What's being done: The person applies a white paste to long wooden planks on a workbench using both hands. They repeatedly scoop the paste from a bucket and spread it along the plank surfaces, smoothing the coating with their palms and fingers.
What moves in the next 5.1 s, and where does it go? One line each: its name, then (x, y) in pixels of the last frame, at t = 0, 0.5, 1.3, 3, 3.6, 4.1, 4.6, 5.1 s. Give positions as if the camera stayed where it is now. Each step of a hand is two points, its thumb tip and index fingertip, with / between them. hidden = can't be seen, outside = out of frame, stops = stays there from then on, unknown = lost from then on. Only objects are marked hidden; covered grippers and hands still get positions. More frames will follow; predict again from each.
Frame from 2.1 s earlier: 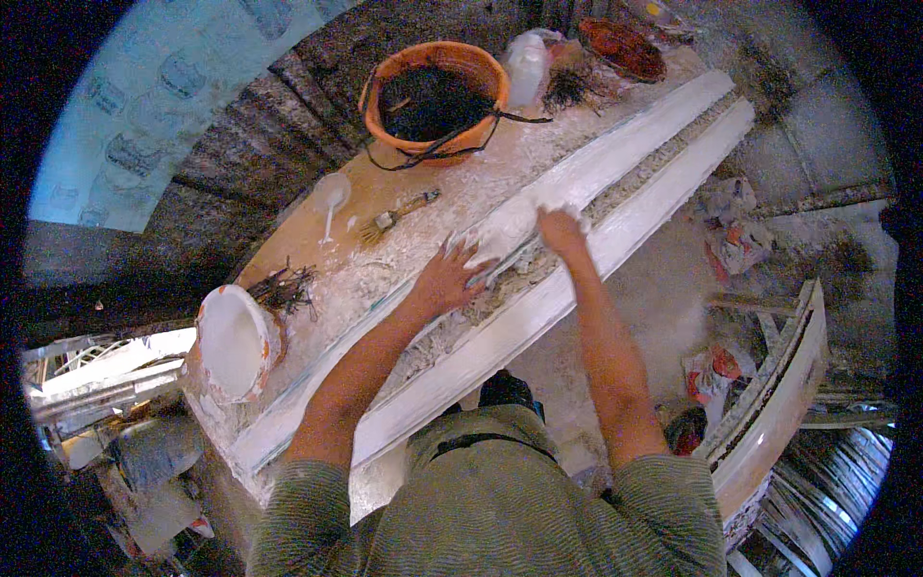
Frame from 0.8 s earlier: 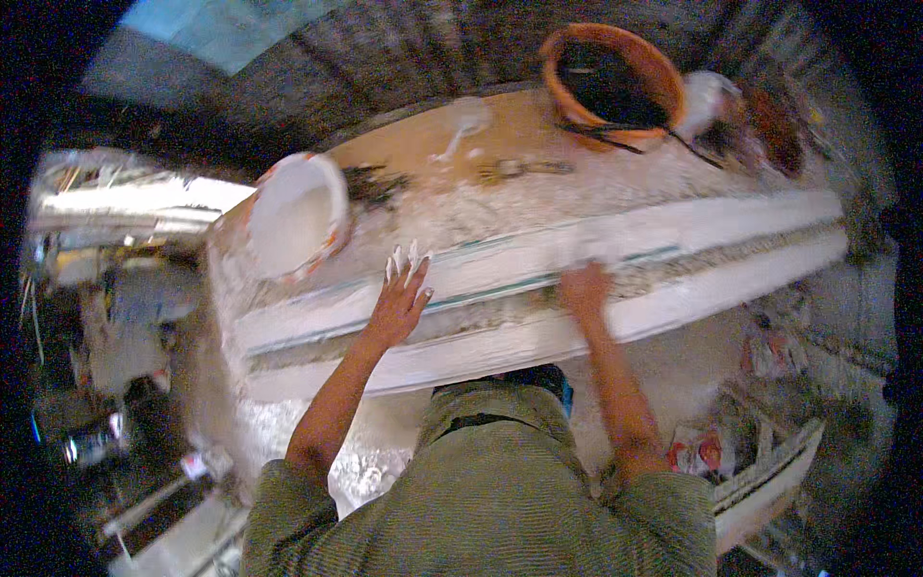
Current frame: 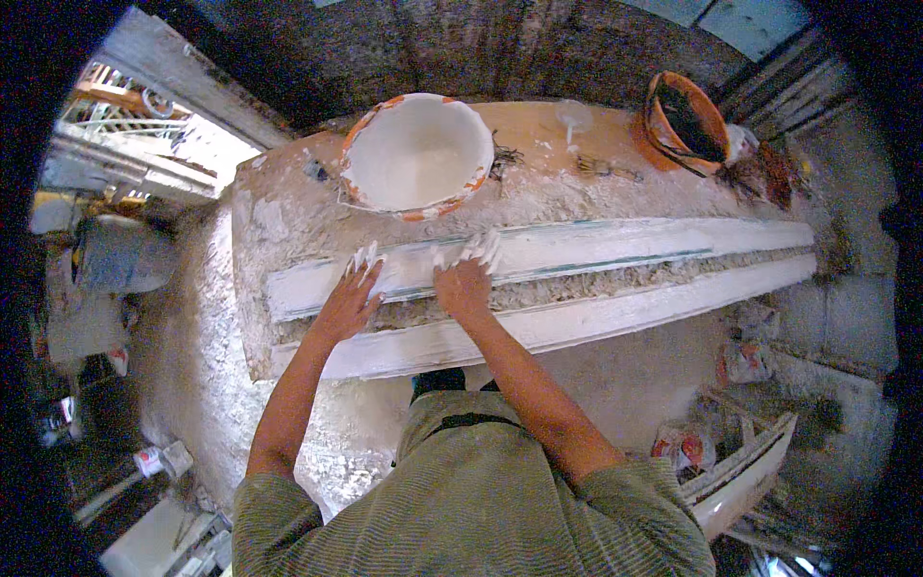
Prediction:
left hand: (382, 296)/(380, 260) (501, 234)/(512, 210) (524, 225)/(512, 214) (399, 273)/(390, 264) (379, 308)/(395, 266) (503, 285)/(519, 242) (609, 270)/(620, 236) (685, 267)/(691, 243)
right hand: (436, 271)/(462, 268) (632, 229)/(634, 238) (663, 241)/(671, 237) (619, 245)/(629, 246) (508, 284)/(530, 253) (589, 257)/(597, 258) (701, 227)/(702, 239) (705, 236)/(706, 243)

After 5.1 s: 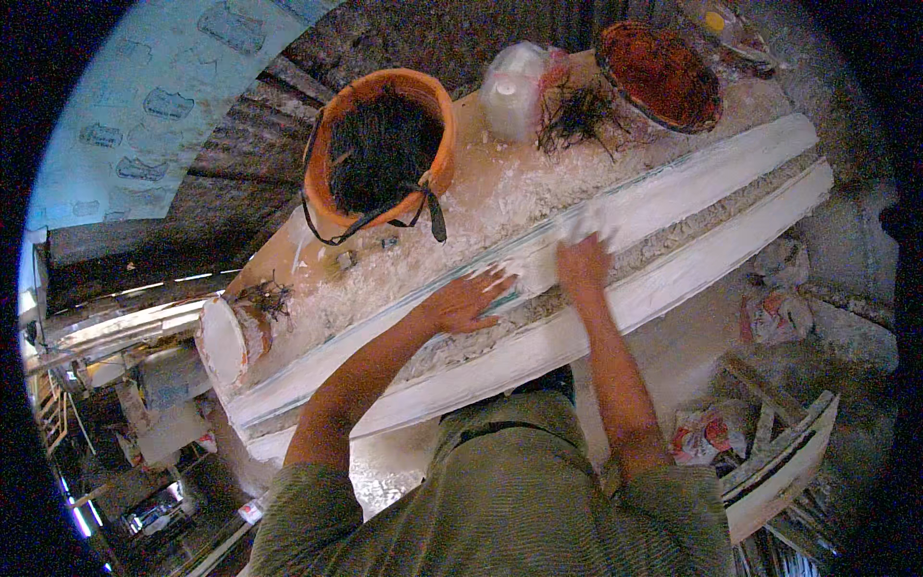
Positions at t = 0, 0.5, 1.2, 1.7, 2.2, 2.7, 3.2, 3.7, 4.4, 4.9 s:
left hand: (499, 320)/(512, 277) (439, 355)/(450, 319) (432, 337)/(440, 298) (529, 303)/(544, 265) (362, 383)/(369, 357) (464, 333)/(482, 305) (458, 332)/(471, 304) (590, 265)/(602, 237) (392, 371)/(400, 345) (504, 313)/(522, 288)
right hand: (558, 241)/(582, 240) (480, 305)/(511, 283) (459, 296)/(483, 283) (613, 230)/(630, 225) (389, 367)/(411, 328) (496, 280)/(518, 282) (509, 299)/(537, 265) (643, 231)/(656, 226) (405, 343)/(423, 310) (582, 206)/(597, 217)

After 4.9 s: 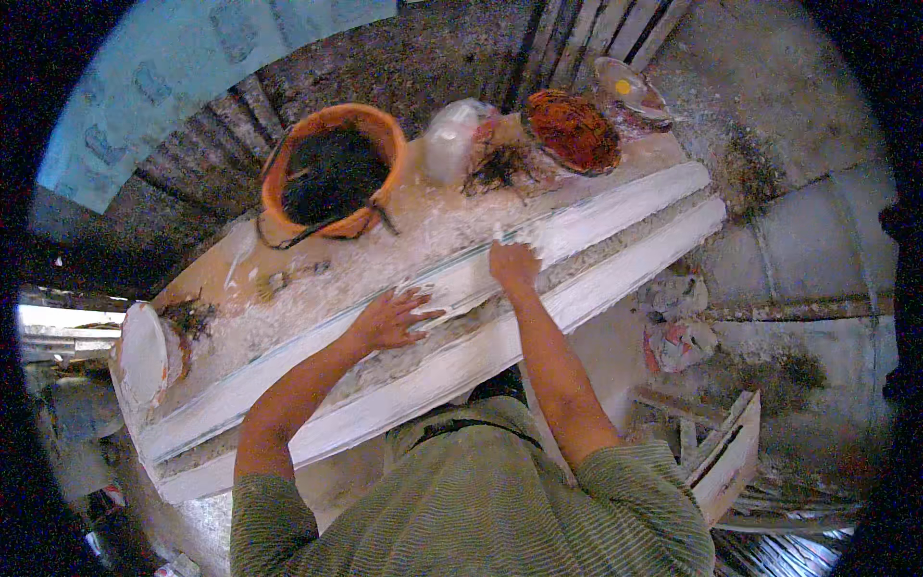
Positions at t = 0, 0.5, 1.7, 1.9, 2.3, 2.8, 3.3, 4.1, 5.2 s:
left hand: (426, 336)/(443, 313) (543, 268)/(525, 259) (483, 304)/(466, 294) (547, 268)/(528, 262) (638, 218)/(620, 209) (651, 218)/(631, 212) (650, 225)/(630, 220) (626, 232)/(613, 216) (427, 321)/(406, 292)
right hand: (496, 243)/(508, 254) (605, 224)/(606, 223) (556, 255)/(563, 255) (571, 237)/(580, 246) (665, 186)/(661, 193) (660, 197)/(660, 203) (655, 208)/(655, 215) (655, 198)/(661, 203) (552, 245)/(565, 244)

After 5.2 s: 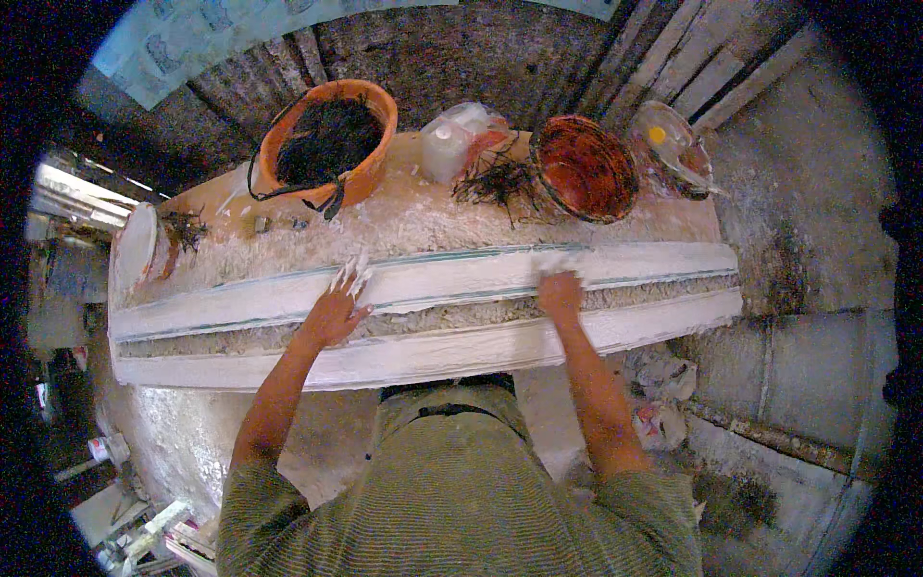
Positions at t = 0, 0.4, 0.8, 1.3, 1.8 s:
left hand: (370, 310)/(363, 276) (391, 310)/(398, 282) (421, 308)/(430, 278) (554, 292)/(560, 266) (587, 312)/(580, 300)
right hand: (536, 279)/(551, 282) (481, 267)/(495, 274) (611, 256)/(615, 266) (596, 267)/(601, 275) (630, 272)/(637, 274)

